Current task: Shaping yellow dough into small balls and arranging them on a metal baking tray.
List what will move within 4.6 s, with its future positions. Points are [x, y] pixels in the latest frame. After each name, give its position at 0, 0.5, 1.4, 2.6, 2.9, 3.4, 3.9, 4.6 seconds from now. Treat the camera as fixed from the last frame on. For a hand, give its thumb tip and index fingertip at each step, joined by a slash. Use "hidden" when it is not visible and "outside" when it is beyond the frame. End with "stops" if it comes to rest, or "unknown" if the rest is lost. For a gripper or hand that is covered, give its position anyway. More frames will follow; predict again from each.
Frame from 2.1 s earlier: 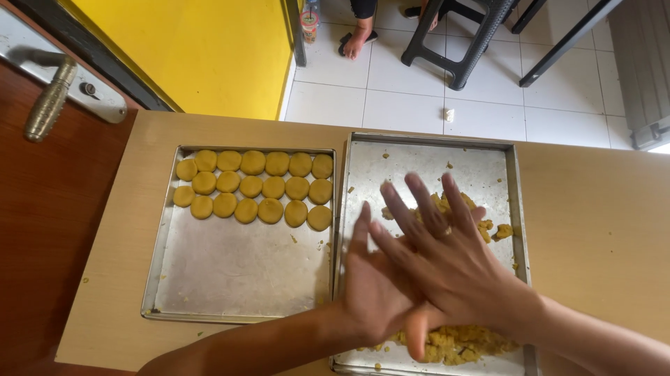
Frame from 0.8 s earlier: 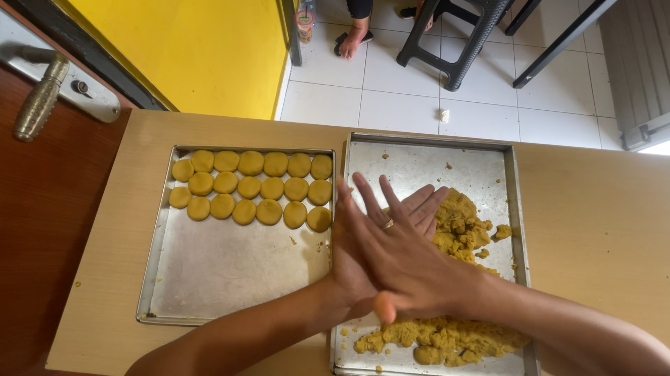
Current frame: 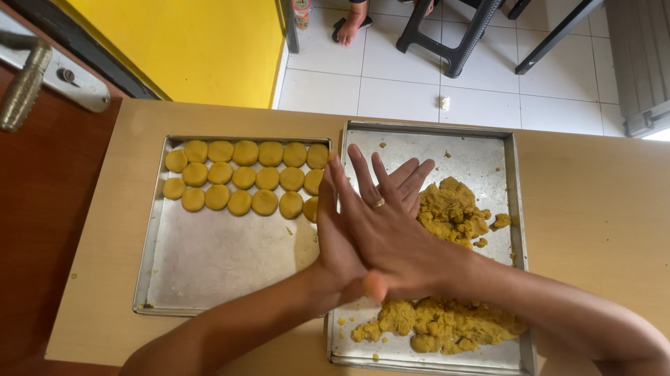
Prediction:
flattened yellow dough ball: hidden [374, 227] [316, 206] [312, 233] stops
left hand: [329, 168]/[411, 158] [314, 163]/[395, 143] [445, 330]/[464, 357] [398, 273]/[434, 312] [314, 172]/[362, 197] [327, 173]/[366, 198] [333, 178]/[371, 206] [334, 179]/[370, 206]
right hand: [364, 299]/[330, 168] [391, 234]/[374, 202] [317, 200]/[310, 194] [357, 210]/[343, 184] [405, 216]/[385, 200] [412, 236]/[400, 232] [397, 281]/[414, 260] [415, 271]/[423, 276]

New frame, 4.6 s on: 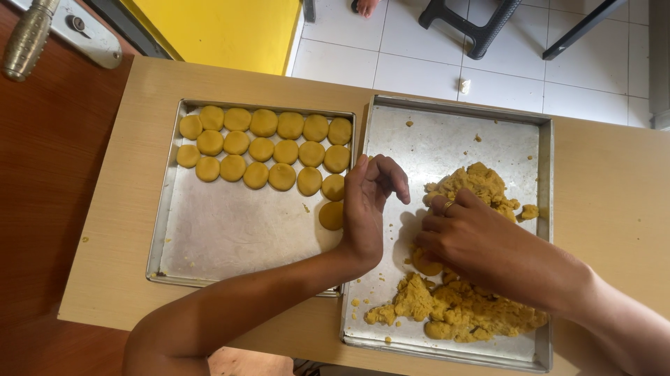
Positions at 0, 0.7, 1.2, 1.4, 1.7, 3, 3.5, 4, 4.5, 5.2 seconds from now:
flattened yellow dough ball: hidden [421, 203] [388, 201] [387, 197] [385, 194] [387, 194] [387, 192] [399, 199] [389, 198] [389, 201]
left hand: [363, 160]/[399, 192] [363, 155]/[418, 156] [366, 154]/[409, 170] [367, 153]/[410, 167] [362, 152]/[408, 162] [362, 148]/[427, 154] [364, 147]/[429, 155] [372, 154]/[435, 164] [372, 154]/[437, 168] [373, 156]/[434, 183]
right hand: [435, 262]/[443, 267] [425, 220]/[420, 203] [415, 227]/[394, 201] [410, 233]/[397, 191] [431, 208]/[411, 160] [490, 183]/[470, 190] [470, 169]/[470, 157] [424, 212]/[406, 187] [407, 235]/[392, 201] [422, 225]/[395, 219]

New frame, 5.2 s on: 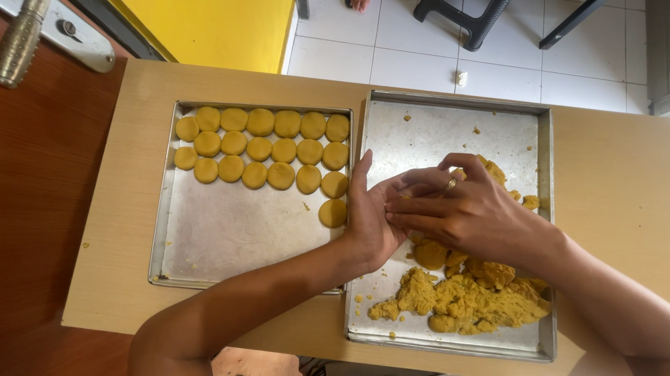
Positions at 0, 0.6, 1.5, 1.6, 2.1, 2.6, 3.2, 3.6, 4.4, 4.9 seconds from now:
flattened yellow dough ball: [386, 198] [386, 201] [389, 202] [390, 203] [390, 201] [391, 198] [393, 207] [398, 205] [396, 203] [389, 197]
left hand: [369, 153]/[430, 178] [356, 150]/[424, 169] [361, 150]/[427, 168] [363, 152]/[427, 169] [362, 151]/[426, 169] [366, 153]/[419, 163] [384, 158]/[433, 171] [387, 159]/[428, 169] [390, 157]/[426, 173] [367, 151]/[426, 162]
right hand: [420, 220]/[393, 216] [471, 158]/[464, 129] [478, 167]/[466, 172] [481, 168]/[465, 167] [471, 171]/[462, 168] [458, 175]/[452, 171] [410, 221]/[393, 205] [421, 204]/[398, 186] [426, 212]/[399, 203] [453, 230]/[429, 217]

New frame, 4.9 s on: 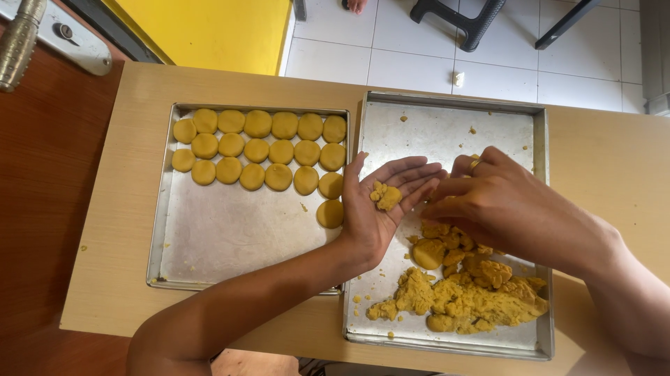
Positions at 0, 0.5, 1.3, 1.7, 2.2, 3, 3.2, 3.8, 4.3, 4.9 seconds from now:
flattened yellow dough ball: [386, 196] [398, 203] [401, 209] [403, 213] hidden hidden hidden hidden hidden hidden
left hand: [364, 151]/[423, 162] [366, 157]/[405, 172] [362, 154]/[431, 168] [370, 155]/[436, 166] [362, 158]/[469, 176] [377, 165]/[482, 193] [375, 159]/[471, 178] [366, 155]/[486, 177] [380, 156]/[469, 173] [361, 147]/[464, 165]
right hand: [450, 229]/[426, 216] [426, 223]/[388, 177] [424, 229]/[389, 213] [391, 241]/[373, 177] [396, 347]/[342, 237] [402, 356]/[336, 245] [398, 324]/[362, 189] [411, 319]/[356, 216] [400, 274]/[379, 115] [402, 345]/[343, 235]

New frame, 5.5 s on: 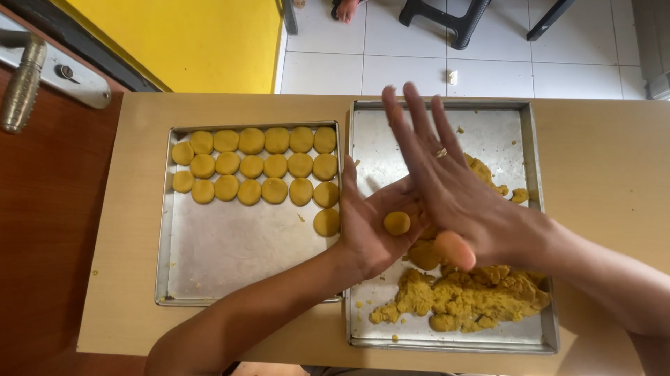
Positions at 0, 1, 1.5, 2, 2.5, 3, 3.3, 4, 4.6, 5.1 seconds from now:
flattened yellow dough ball: [397, 222] hidden hidden [389, 214] [391, 219] [405, 123] [306, 177] [292, 209] [292, 224] [293, 221]
left hand: [348, 157]/[433, 168] [420, 185]/[437, 108] [331, 200]/[367, 135] [344, 151]/[407, 165] [336, 152]/[408, 139] [353, 187]/[393, 204] [385, 291]/[436, 298] [382, 268]/[438, 292] [393, 259]/[439, 288] [399, 271]/[440, 295]
right hand: [461, 262]/[402, 109] [387, 292]/[339, 172] [373, 299]/[329, 197] [393, 199]/[371, 176] [398, 229]/[388, 211] [412, 116]/[395, 107] [304, 174]/[299, 171] [293, 203]/[303, 199] [301, 226]/[292, 210] [294, 234]/[290, 210]

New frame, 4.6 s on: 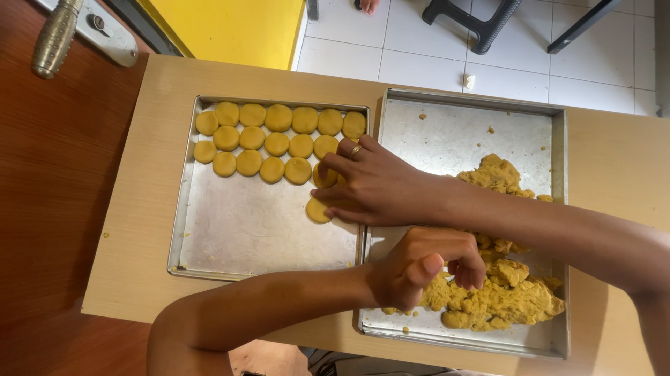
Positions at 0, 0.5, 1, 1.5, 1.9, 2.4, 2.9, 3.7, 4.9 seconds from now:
left hand: [439, 255]/[473, 288] [446, 267]/[474, 295] [461, 300]/[474, 312] [467, 301]/[481, 315] [470, 293]/[489, 316] [472, 280]/[490, 307] [446, 216]/[471, 245] [392, 157]/[431, 162] [382, 150]/[421, 155]
right hand: [328, 213]/[319, 196] [320, 221]/[317, 196] [351, 91]/[345, 77] [352, 111]/[347, 106] [359, 113]/[354, 106] [361, 111]/[357, 108] [447, 142]/[434, 130] [494, 198]/[461, 184] [472, 184]/[461, 178]

